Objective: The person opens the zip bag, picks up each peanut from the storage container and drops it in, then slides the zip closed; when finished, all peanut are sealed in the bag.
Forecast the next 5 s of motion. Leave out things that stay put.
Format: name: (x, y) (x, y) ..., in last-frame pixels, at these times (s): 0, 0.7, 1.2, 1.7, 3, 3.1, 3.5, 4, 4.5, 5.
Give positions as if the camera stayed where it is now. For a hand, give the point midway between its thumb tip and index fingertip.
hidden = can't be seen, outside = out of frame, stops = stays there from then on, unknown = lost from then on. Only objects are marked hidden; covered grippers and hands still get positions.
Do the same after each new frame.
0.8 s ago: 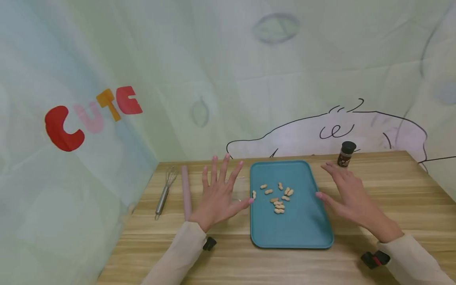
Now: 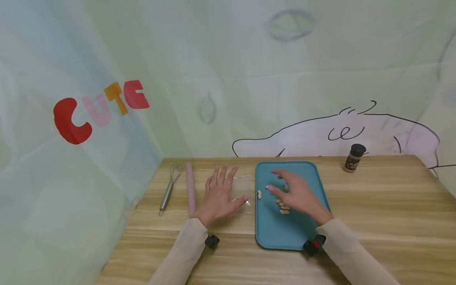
clear plastic zip bag: (242, 192) (242, 192) (237, 195) (237, 194) (276, 156) (275, 157) (278, 156) (278, 163) stops
left hand: (234, 180) (225, 182) (224, 187) (226, 186) (260, 155) (261, 155) (266, 158) stops
right hand: (261, 178) (235, 177) (235, 175) (235, 178) (282, 161) (283, 161) (282, 161) (274, 171) stops

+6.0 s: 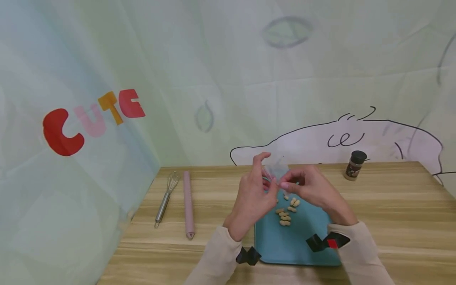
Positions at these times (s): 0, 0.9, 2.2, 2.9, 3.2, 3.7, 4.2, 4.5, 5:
clear plastic zip bag: (275, 170) (281, 171) (279, 172) (278, 177) (276, 176) (277, 177) (276, 180) stops

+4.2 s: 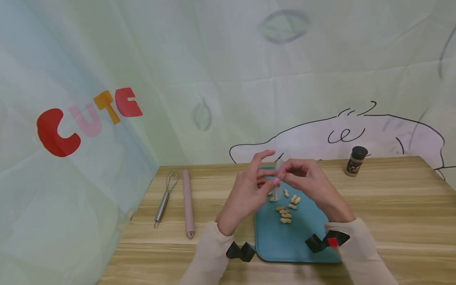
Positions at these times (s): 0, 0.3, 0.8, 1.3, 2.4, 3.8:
clear plastic zip bag: (276, 178) (275, 180) (274, 180) (273, 184) (273, 189) (281, 186)
left hand: (268, 166) (266, 167) (265, 168) (262, 169) (254, 165) (283, 188)
right hand: (269, 175) (269, 177) (267, 179) (272, 183) (279, 188) (284, 175)

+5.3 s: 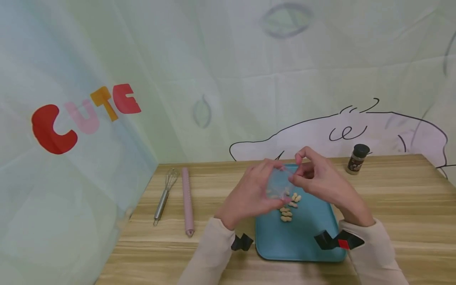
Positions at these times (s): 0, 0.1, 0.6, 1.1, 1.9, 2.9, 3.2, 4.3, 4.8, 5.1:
clear plastic zip bag: (279, 183) (276, 182) (244, 173) (246, 174) (248, 174) (251, 177) stops
peanut in shell: hidden hidden (268, 191) (268, 191) (268, 187) (268, 168) (263, 171) (250, 170) stops
left hand: (278, 182) (274, 182) (243, 173) (244, 172) (245, 173) (247, 175) (249, 177) stops
right hand: (282, 172) (281, 171) (269, 176) (261, 188) (259, 185) (260, 168) (254, 171) (259, 170) (265, 180) (268, 188)

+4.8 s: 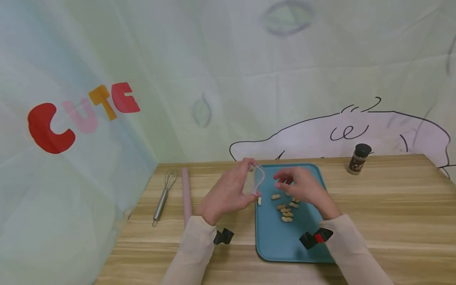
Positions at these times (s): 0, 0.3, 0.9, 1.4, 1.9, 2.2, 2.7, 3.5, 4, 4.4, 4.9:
clear plastic zip bag: (253, 180) (253, 179) (253, 180) (253, 180) (253, 180) (254, 180) (255, 180) (253, 180) (242, 174) stops
peanut in shell: (250, 169) (250, 169) (250, 170) (250, 169) (251, 170) (251, 170) (252, 170) (250, 171) (239, 166) stops
peanut in shell: (276, 196) (276, 196) (276, 197) (277, 196) (281, 173) (286, 164) (271, 171) hidden hidden hidden hidden
left hand: (250, 179) (250, 179) (250, 180) (250, 180) (251, 180) (251, 180) (252, 181) (249, 180) (238, 173) stops
right hand: (266, 181) (268, 188) (267, 195) (269, 194) (275, 173) (279, 166) (264, 171) (259, 176) (256, 181) (254, 186) (251, 195)

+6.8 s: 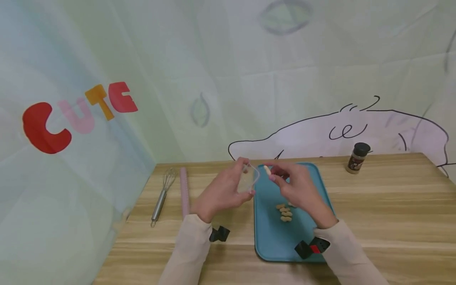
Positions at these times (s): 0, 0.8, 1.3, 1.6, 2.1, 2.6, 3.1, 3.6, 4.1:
clear plastic zip bag: (248, 178) (250, 179) (250, 179) (249, 180) (254, 184) (253, 183) (253, 183) (256, 184) (256, 185)
peanut in shell: hidden hidden (285, 191) (285, 191) (285, 192) (285, 189) (280, 179) (269, 173) (261, 182)
left hand: (244, 178) (246, 180) (246, 180) (246, 181) (250, 182) (249, 183) (249, 183) stops
right hand: (257, 171) (257, 174) (273, 173) (276, 183) (274, 187) (274, 188) (271, 175) (262, 172) (254, 180)

